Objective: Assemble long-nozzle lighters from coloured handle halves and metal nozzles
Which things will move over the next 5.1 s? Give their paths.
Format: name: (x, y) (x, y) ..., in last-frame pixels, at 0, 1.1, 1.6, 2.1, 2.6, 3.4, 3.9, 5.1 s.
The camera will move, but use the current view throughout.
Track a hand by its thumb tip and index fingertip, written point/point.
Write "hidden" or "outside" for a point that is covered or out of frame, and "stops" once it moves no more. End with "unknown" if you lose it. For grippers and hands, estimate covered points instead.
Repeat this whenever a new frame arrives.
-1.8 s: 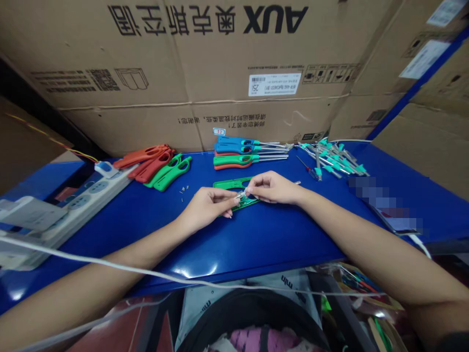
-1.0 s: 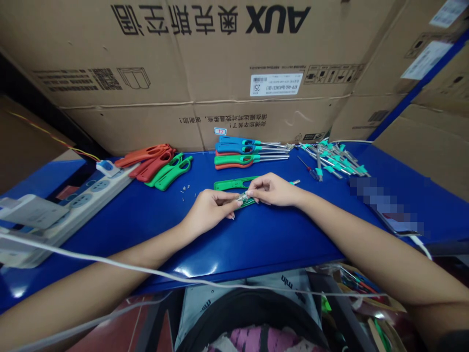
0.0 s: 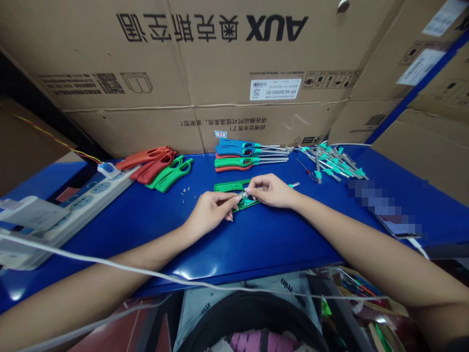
left hand: (244, 199)/(242, 207) (245, 197)/(243, 201) (237, 197)/(233, 197) (231, 209)/(229, 209) (232, 210)/(233, 210) (232, 211)/(234, 210) (231, 209)/(235, 210) (237, 209)/(246, 204)
right hand: (242, 191)/(250, 196) (242, 191)/(250, 195) (244, 181)/(247, 189) (247, 180)/(249, 186) (243, 198)/(245, 196) (241, 201)/(243, 200) (242, 202)/(243, 200) (257, 198)/(254, 201)

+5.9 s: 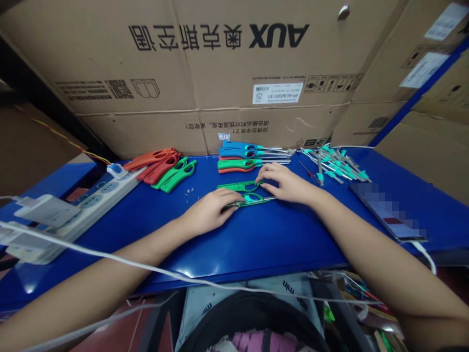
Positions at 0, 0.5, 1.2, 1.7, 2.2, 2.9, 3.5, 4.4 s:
green lighter body with metal nozzle: (248, 201) (246, 200) (245, 201) (243, 202) (243, 200) (238, 192) (230, 194) (224, 182)
green handle cover half: (239, 186) (241, 182) (242, 198) (240, 199) (241, 197) (237, 190) (230, 193) (222, 181)
left hand: (238, 207)/(247, 203) (233, 194)/(240, 177) (235, 206)/(239, 194) (232, 205)/(234, 198) (231, 204)/(230, 200) (230, 196)/(226, 193) (236, 183)/(232, 203) (226, 182)/(215, 195)
right hand: (262, 186)/(256, 186) (256, 180)/(256, 182) (252, 203)/(247, 192) (249, 206)/(247, 194) (253, 204)/(248, 201) (253, 193)/(254, 189) (250, 198)/(243, 189) (265, 179)/(258, 163)

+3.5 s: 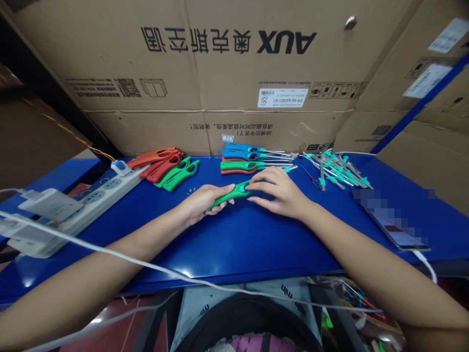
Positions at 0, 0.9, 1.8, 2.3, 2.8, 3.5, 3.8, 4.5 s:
green lighter body with metal nozzle: (233, 196) (226, 183) (234, 191) (235, 191) (236, 195) (236, 197) (236, 197) (252, 203)
green handle cover half: (233, 194) (225, 182) (233, 190) (234, 190) (235, 194) (235, 196) (234, 196) (250, 202)
left hand: (239, 184)/(234, 204) (229, 183)/(217, 195) (237, 198)/(231, 188) (235, 200)/(235, 186) (241, 202)/(238, 199) (241, 207)/(237, 203) (239, 206)/(234, 200) (237, 209)/(239, 201)
right hand: (252, 200)/(246, 191) (267, 182)/(261, 165) (255, 192)/(256, 188) (259, 187)/(255, 183) (260, 191)/(255, 190) (259, 194)/(255, 193) (255, 196)/(254, 195) (305, 178)/(313, 175)

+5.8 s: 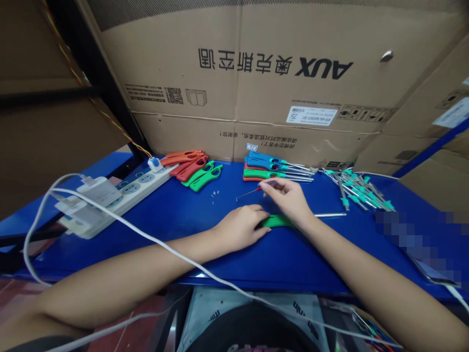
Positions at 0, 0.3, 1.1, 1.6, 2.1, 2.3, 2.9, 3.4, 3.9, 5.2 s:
small red-handled screwdriver: (259, 190) (290, 174) (290, 178) (292, 181) (296, 186) (293, 186) (287, 189) (286, 189) (287, 191) (287, 185)
tiny silver screw: (237, 199) (262, 190) (262, 197) (266, 203) (269, 206) (270, 207) (270, 212) (271, 212) (268, 213) (259, 201)
left hand: (270, 229)/(272, 222) (271, 218)/(268, 204) (268, 201)/(264, 202) (270, 207)/(266, 207) (273, 211)/(269, 213) (273, 213)/(269, 214) (269, 223)/(270, 206) (268, 221)/(270, 210) (268, 222)/(266, 213) (269, 220)/(265, 209)
right hand: (262, 184)/(261, 187) (298, 160)/(291, 170) (294, 162)/(289, 174) (293, 164)/(289, 177) (288, 182)/(285, 166) (287, 183)/(279, 165) (278, 187)/(273, 167) (277, 188)/(273, 169) (275, 193)/(269, 169) (285, 177)/(282, 170)

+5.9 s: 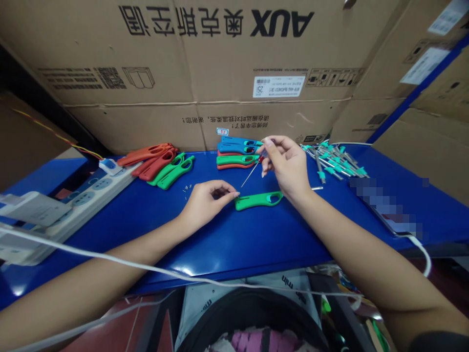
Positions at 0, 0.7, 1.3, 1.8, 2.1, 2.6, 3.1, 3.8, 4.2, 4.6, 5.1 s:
small red-handled screwdriver: (259, 161) (255, 164) (256, 163) (261, 158) (260, 158) (257, 159) (254, 162) (244, 175) (243, 176) stops
tiny silver screw: (238, 194) (239, 190) (237, 191) (235, 181) (234, 181) (229, 175) (240, 190) (239, 201) (239, 201) hidden hidden
left hand: (240, 193)/(237, 195) (241, 191)/(237, 189) (242, 194)/(240, 195) (237, 184)/(237, 185) (236, 184)/(237, 184) (231, 178)/(232, 181) (244, 195)/(241, 183) (242, 211)/(245, 195) (242, 211)/(246, 196) (242, 211)/(242, 202) (241, 211)/(242, 203)
right hand: (264, 139)/(264, 142) (256, 147)/(256, 150) (261, 142)/(261, 147) (271, 137)/(269, 142) (269, 137)/(268, 140) (258, 150)/(263, 137) (252, 158)/(256, 131) (243, 175)/(237, 153) (241, 178)/(234, 156) (240, 182)/(229, 153) (242, 176)/(230, 153)

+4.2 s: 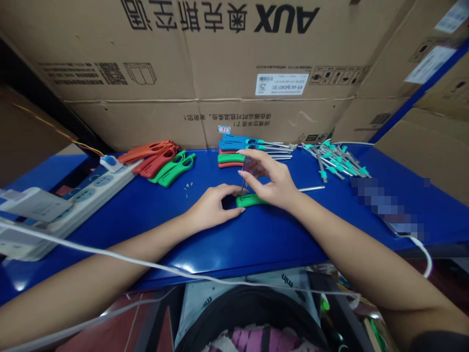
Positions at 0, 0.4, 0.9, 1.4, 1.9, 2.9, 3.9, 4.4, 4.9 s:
right hand: (243, 176)/(237, 154) (242, 180)/(231, 151) (244, 174)/(232, 151) (243, 176)/(229, 157) (240, 179)/(234, 164) (245, 172)/(229, 161) (243, 178)/(232, 163) stops

